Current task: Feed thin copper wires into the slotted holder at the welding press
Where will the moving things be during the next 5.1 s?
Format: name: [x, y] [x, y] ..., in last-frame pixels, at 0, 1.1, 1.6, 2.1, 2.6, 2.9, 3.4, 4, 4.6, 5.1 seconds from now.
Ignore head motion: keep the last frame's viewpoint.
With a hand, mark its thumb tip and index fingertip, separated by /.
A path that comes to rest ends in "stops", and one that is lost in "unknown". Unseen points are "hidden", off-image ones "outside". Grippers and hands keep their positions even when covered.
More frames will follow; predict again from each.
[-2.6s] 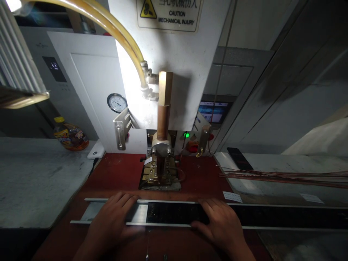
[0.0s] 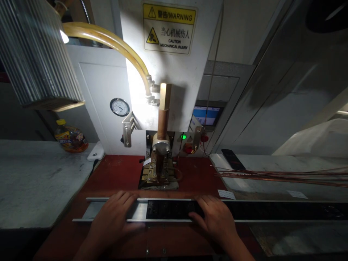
thin copper wire: hidden hidden hidden hidden hidden hidden [282, 174] [289, 181] [270, 193] [260, 194]
left hand: [142, 222]/[138, 198] [143, 224]/[138, 199] [142, 224]/[138, 199] [143, 224]/[138, 199] [143, 224]/[138, 198] [143, 224]/[138, 198] [144, 222]/[139, 199] [143, 222]/[140, 194] [165, 207]/[166, 207] [153, 192]/[158, 191]
right hand: [191, 211]/[196, 203] [191, 211]/[195, 202] [191, 211]/[195, 201] [204, 189]/[206, 186] [222, 175]/[219, 176] [221, 174]/[219, 177] [224, 179]/[221, 180] [205, 189]/[199, 191] [171, 203]/[165, 203] [211, 198]/[207, 196]

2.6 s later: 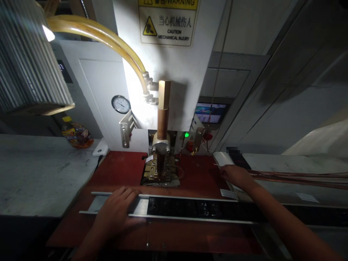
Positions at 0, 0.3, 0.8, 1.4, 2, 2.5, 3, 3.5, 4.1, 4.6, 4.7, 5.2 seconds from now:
thin copper wire: hidden hidden [291, 176] [299, 187] [276, 198] [265, 200] [262, 199] [256, 206] [251, 203] [250, 200] stops
left hand: [144, 219]/[140, 194] [144, 219]/[140, 194] [145, 218]/[141, 195] [144, 217]/[142, 190] [165, 205]/[166, 206] [153, 192]/[157, 191] [153, 188]/[155, 191] [150, 201]/[153, 201] [148, 203]/[153, 206] [152, 214]/[152, 206] [152, 211]/[151, 207] [153, 211]/[151, 207]
right hand: [225, 175]/[223, 176] [225, 174]/[222, 177] [227, 179]/[224, 180] [206, 189]/[200, 190] [171, 203]/[165, 202] [212, 199]/[208, 196] [224, 201]/[218, 202] [213, 203]/[211, 208] [213, 206]/[211, 206] stops

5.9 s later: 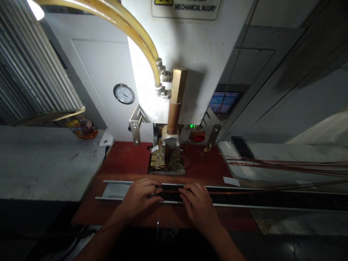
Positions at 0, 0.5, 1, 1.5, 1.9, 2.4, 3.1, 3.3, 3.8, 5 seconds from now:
left hand: [162, 199]/[160, 195] [163, 198]/[160, 195] [162, 198]/[160, 196] [162, 197]/[160, 196] [162, 197]/[160, 197] [162, 198]/[160, 197] [161, 196]/[163, 195] [161, 198]/[165, 191] [168, 198]/[172, 188] [174, 206]/[174, 183]
right hand: [183, 194]/[178, 190] [183, 191]/[177, 191] [183, 194]/[177, 191] [177, 200]/[177, 192] [177, 200]/[177, 193] [164, 208]/[165, 182] [162, 200]/[158, 178] [164, 199]/[158, 171] [166, 198]/[157, 171] [171, 203]/[175, 183]

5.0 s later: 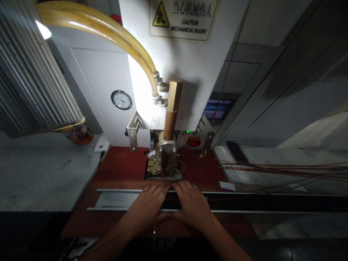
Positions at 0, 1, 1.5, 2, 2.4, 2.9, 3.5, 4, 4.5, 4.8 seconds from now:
right hand: [168, 210]/[172, 189] [185, 215]/[186, 188] [185, 212]/[189, 188] [189, 213]/[188, 186] [219, 198]/[216, 202] [222, 197]/[217, 203] [220, 197]/[216, 200] [221, 199]/[216, 202] [228, 200]/[221, 200] [228, 198]/[221, 201]

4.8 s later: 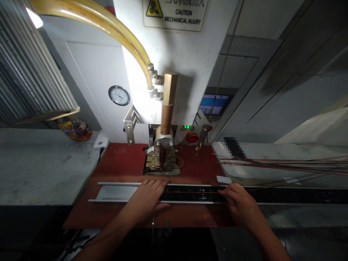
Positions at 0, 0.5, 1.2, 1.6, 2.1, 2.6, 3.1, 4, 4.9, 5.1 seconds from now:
left hand: [171, 205]/[169, 182] [170, 205]/[170, 181] [170, 204]/[169, 181] [170, 204]/[169, 180] [181, 207]/[174, 175] [180, 206]/[172, 177] [178, 209]/[174, 176] [182, 206]/[179, 178] [170, 203]/[167, 177] [167, 203]/[164, 179]
right hand: [224, 191]/[217, 193] [208, 191]/[208, 188] [168, 203]/[170, 183] [166, 203]/[168, 184] [168, 200]/[170, 178] [166, 200]/[169, 180] [171, 203]/[171, 179] [176, 201]/[181, 182] [169, 201]/[170, 180] [162, 203]/[164, 181]

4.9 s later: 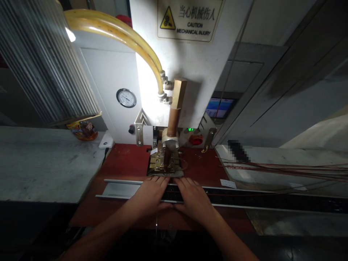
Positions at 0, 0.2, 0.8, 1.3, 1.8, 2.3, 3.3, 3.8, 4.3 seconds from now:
left hand: [173, 205]/[171, 179] [171, 205]/[168, 181] [173, 205]/[169, 179] [175, 208]/[173, 189] [176, 210]/[177, 187] [174, 209]/[179, 183] [163, 205]/[168, 181] [171, 205]/[170, 178] [175, 203]/[170, 179]
right hand: [173, 202]/[173, 181] [166, 204]/[168, 183] [165, 200]/[167, 178] [174, 202]/[165, 176] [179, 203]/[172, 177] [179, 204]/[176, 177] [168, 206]/[172, 183] [167, 202]/[172, 182] [166, 200]/[171, 180]

